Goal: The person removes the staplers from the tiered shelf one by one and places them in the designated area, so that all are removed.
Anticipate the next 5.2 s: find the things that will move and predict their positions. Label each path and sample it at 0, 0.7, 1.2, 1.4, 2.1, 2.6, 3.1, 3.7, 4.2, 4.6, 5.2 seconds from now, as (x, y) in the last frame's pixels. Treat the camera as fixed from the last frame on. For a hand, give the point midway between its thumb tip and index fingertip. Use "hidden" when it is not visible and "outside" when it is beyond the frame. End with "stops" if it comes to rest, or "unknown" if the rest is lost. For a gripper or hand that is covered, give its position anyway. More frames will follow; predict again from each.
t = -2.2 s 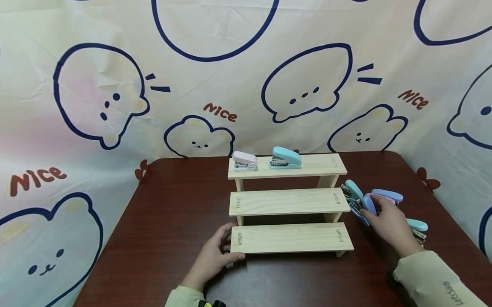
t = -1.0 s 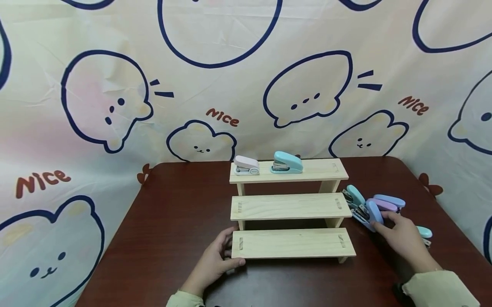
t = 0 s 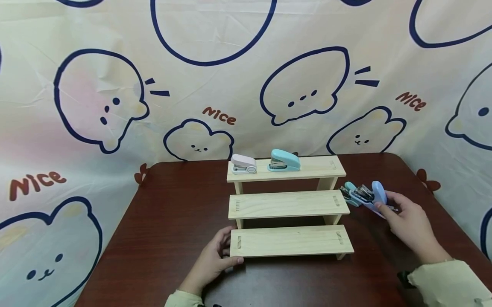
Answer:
large periwinkle blue stapler: (372, 197) (370, 179) (367, 170) (361, 168) (344, 161) (335, 159) (328, 159) stops
right hand: (373, 198) (375, 179) (372, 167) (367, 164) (349, 158) (339, 157) (332, 156) (328, 156) (329, 155) (332, 159) (340, 167)

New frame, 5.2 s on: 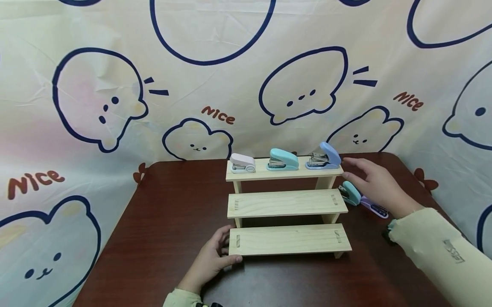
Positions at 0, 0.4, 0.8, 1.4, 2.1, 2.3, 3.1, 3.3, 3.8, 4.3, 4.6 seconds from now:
right hand: (338, 167) (347, 174) (359, 183) (381, 194) (397, 213) (397, 217) (396, 218) (396, 218) (401, 224) (400, 229) (397, 227)

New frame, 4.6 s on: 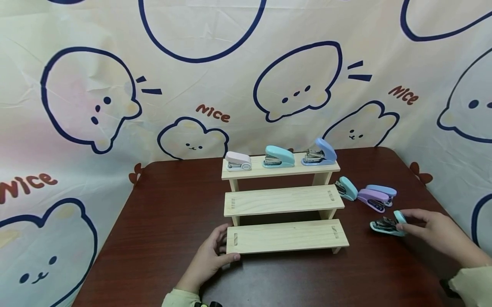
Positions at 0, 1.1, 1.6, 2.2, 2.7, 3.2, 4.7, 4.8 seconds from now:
light turquoise stapler: (389, 224) (378, 212) (368, 204) (350, 200) (336, 197) (319, 196) (262, 194) (259, 194)
right hand: (393, 221) (382, 209) (374, 203) (356, 199) (342, 197) (324, 195) (260, 191) (257, 192)

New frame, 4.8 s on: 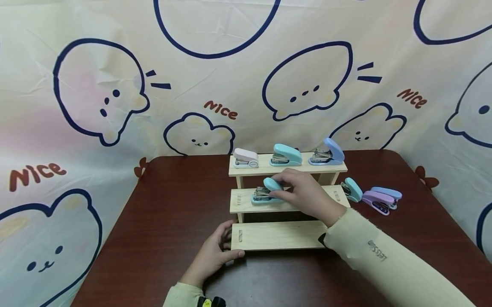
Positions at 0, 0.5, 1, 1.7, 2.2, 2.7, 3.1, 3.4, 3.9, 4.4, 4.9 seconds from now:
light turquoise stapler: (267, 192) (256, 193) (250, 194) stops
right hand: (264, 190) (252, 190) (246, 191) (239, 197) (239, 196) (239, 193) (244, 192) (249, 194) (261, 196) (274, 204) (305, 199)

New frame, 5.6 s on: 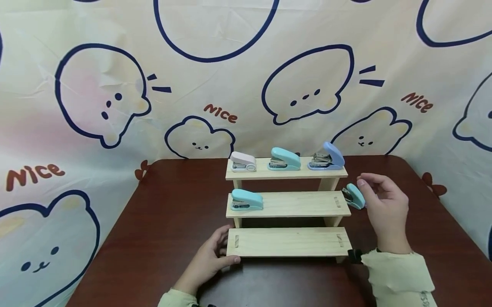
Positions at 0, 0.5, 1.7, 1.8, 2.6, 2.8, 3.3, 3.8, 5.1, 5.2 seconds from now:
large mint turquoise stapler: (354, 196) (354, 196) (351, 196) (350, 195) (352, 192) (352, 189) (359, 182) (369, 175) (354, 177) (349, 177)
right hand: (355, 177) (356, 182) (350, 195) (349, 195) (350, 194) (352, 191) (360, 183) (372, 176) (356, 177) (352, 178)

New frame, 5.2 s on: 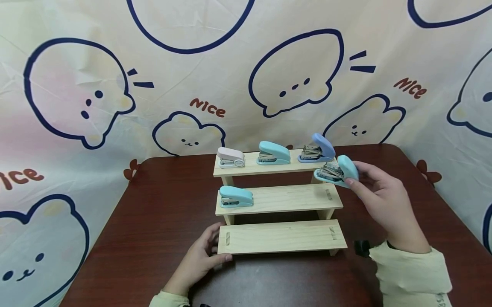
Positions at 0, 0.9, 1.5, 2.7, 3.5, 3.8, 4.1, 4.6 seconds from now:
large mint turquoise stapler: (337, 171) (301, 182) (284, 189) (278, 191) stops
right hand: (343, 171) (304, 179) (285, 186) (279, 188) stops

